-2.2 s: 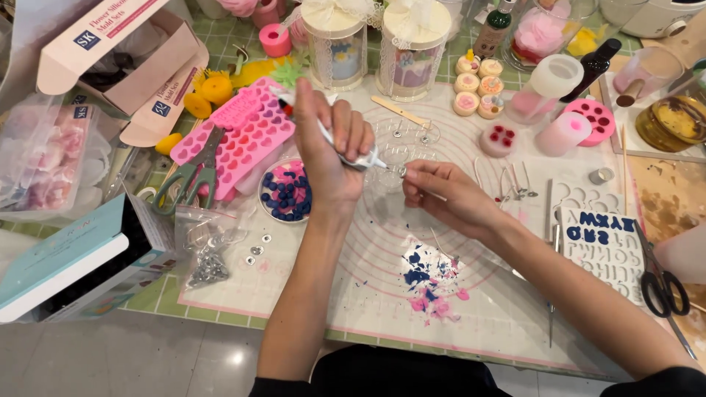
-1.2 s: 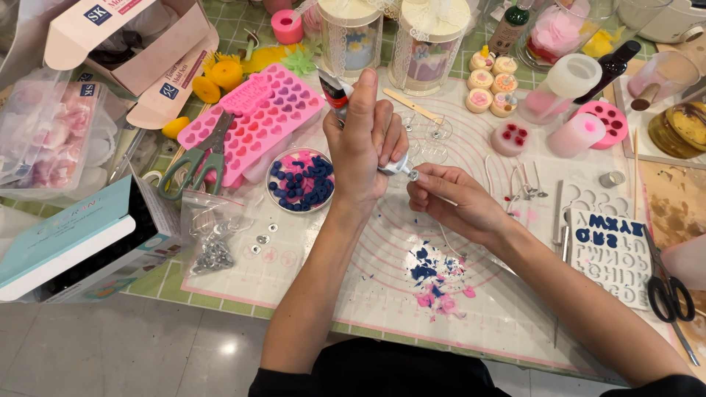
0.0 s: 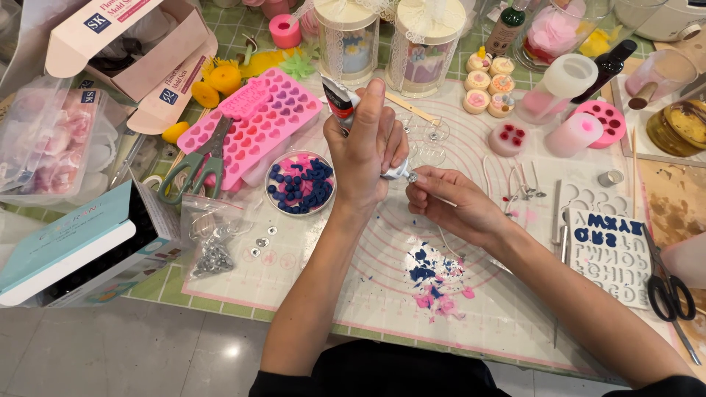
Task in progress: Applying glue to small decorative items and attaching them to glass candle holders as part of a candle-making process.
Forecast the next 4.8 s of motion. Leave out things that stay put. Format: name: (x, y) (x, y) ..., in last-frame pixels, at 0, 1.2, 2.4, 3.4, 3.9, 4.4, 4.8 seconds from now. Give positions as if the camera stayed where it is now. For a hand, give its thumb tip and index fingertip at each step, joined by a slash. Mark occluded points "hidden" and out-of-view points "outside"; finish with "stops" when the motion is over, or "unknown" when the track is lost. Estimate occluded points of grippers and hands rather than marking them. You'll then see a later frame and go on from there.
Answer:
glue tube: (365, 132) (294, 121) (296, 122) (302, 127) (302, 126) (303, 127) (302, 132)
candle wick with metal tab: (413, 178) (366, 120) (367, 124) stops
left hand: (375, 87)/(372, 126) (258, 74)/(283, 112) (259, 75)/(285, 114) (264, 84)/(287, 118) stops
right hand: (421, 176)/(424, 192) (374, 121)/(375, 117) (371, 125)/(374, 120) (375, 125)/(375, 122) (371, 124)/(376, 119) (369, 109)/(374, 105) (467, 99)/(466, 92)

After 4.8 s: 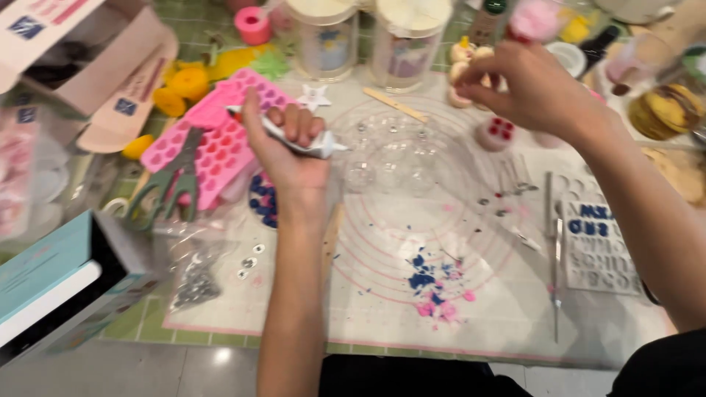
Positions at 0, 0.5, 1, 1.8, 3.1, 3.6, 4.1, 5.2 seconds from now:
glue tube: (289, 138) (302, 137) (341, 144) (418, 148) (403, 149) (257, 132) (252, 133) (247, 133)
candle wick with metal tab: (484, 202) (479, 196) (456, 199) (427, 211) (442, 197) (361, 127) (325, 139) (326, 140)
left hand: (246, 91)/(272, 127) (265, 85)/(286, 124) (312, 89)/(329, 129) (456, 126)/(431, 158) (419, 108)/(405, 148) (205, 82)/(241, 124) (201, 80)/(236, 119) (201, 81)/(237, 120)
right hand: (464, 94)/(461, 86) (500, 206)/(479, 195) (469, 209)/(463, 201) (437, 219)/(428, 213) (453, 203)/(444, 200) (374, 128)/(373, 120) (334, 136)/(333, 131) (334, 139)/(333, 135)

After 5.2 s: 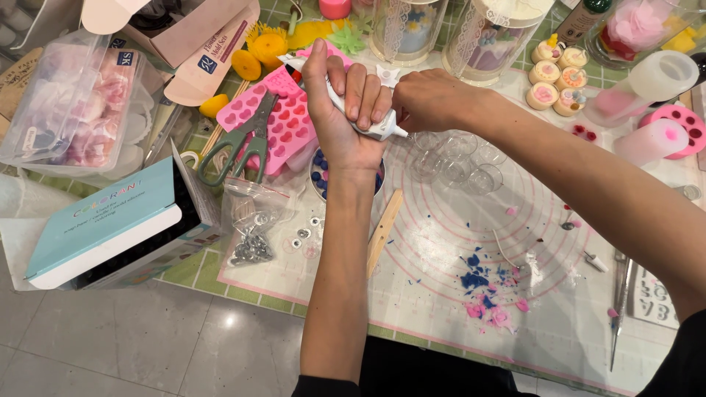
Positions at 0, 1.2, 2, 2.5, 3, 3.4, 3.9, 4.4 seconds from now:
left hand: (310, 45)/(334, 91) (304, 48)/(328, 95) (299, 59)/(324, 99) (300, 59)/(324, 99) (300, 59)/(325, 99) (300, 59)/(323, 98) (301, 57)/(323, 97) (306, 55)/(327, 96)
right hand: (408, 126)/(407, 122) (407, 128)/(404, 126) (408, 132)/(406, 126) (409, 133)/(406, 126) (408, 133)/(405, 127) (408, 133)/(406, 128) (436, 80)/(435, 68) (414, 121)/(395, 106)

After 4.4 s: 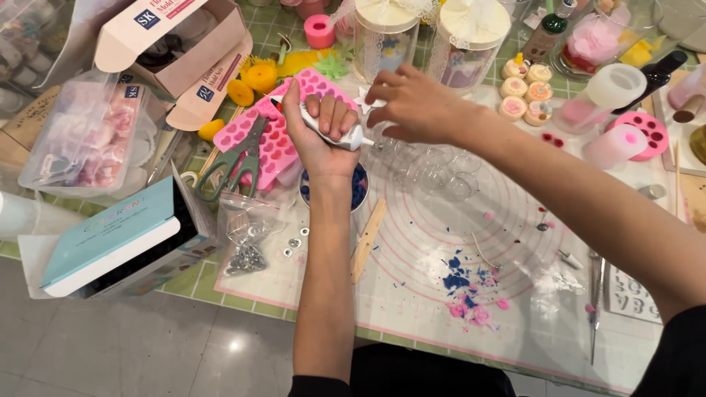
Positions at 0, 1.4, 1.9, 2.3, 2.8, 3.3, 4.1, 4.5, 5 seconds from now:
right hand: (390, 136)/(372, 123) (380, 146)/(388, 141) (382, 147)/(391, 141) (382, 147)/(393, 142) (385, 146)/(395, 142) (392, 145)/(392, 142) (411, 132)/(413, 124) stops

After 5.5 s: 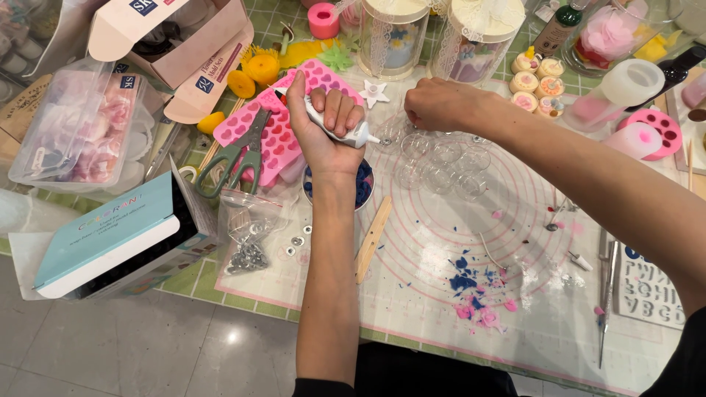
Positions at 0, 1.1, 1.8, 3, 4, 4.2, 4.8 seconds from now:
right hand: (420, 123)/(418, 122) (421, 122)/(418, 122) (422, 123)/(419, 124) (422, 125)/(420, 122) (433, 101)/(434, 95) (463, 90)/(460, 86) (460, 127)/(455, 119)

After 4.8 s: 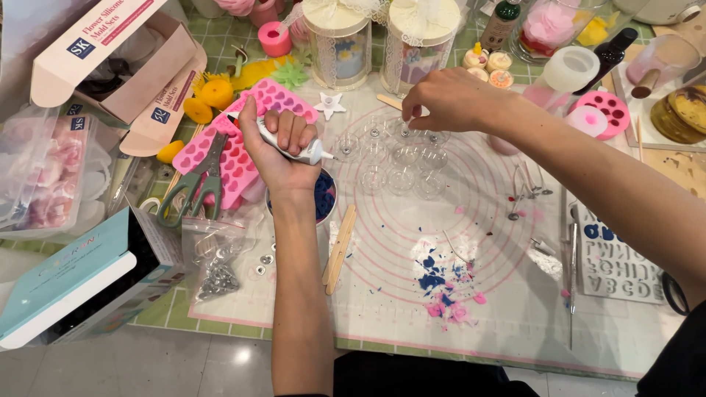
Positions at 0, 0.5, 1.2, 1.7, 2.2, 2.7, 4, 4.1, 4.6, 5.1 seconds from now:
glue tube: (280, 142) (279, 143) (283, 144) (282, 144) (280, 143) (280, 144) (317, 141) (347, 141) (477, 176) (474, 182)
candle wick with metal tab: (513, 216) (513, 216) (513, 216) (513, 216) (513, 216) (513, 216) (509, 211) (504, 187) (499, 195) (492, 207)
left hand: (244, 99)/(267, 133) (242, 99)/(267, 133) (246, 99)/(269, 132) (245, 98)/(268, 132) (243, 99)/(266, 132) (242, 100)/(266, 133) (294, 86)/(307, 124) (341, 96)/(345, 123) (503, 199)/(497, 183) (486, 202)/(484, 183)
right hand: (416, 128)/(410, 120) (414, 121)/(413, 117) (478, 113)/(479, 104) (413, 128)/(399, 116) (412, 125)/(412, 125) (412, 127)/(413, 128) (516, 216)/(514, 209) (511, 201)/(509, 191) (499, 190)/(487, 181) (500, 201)/(488, 185)

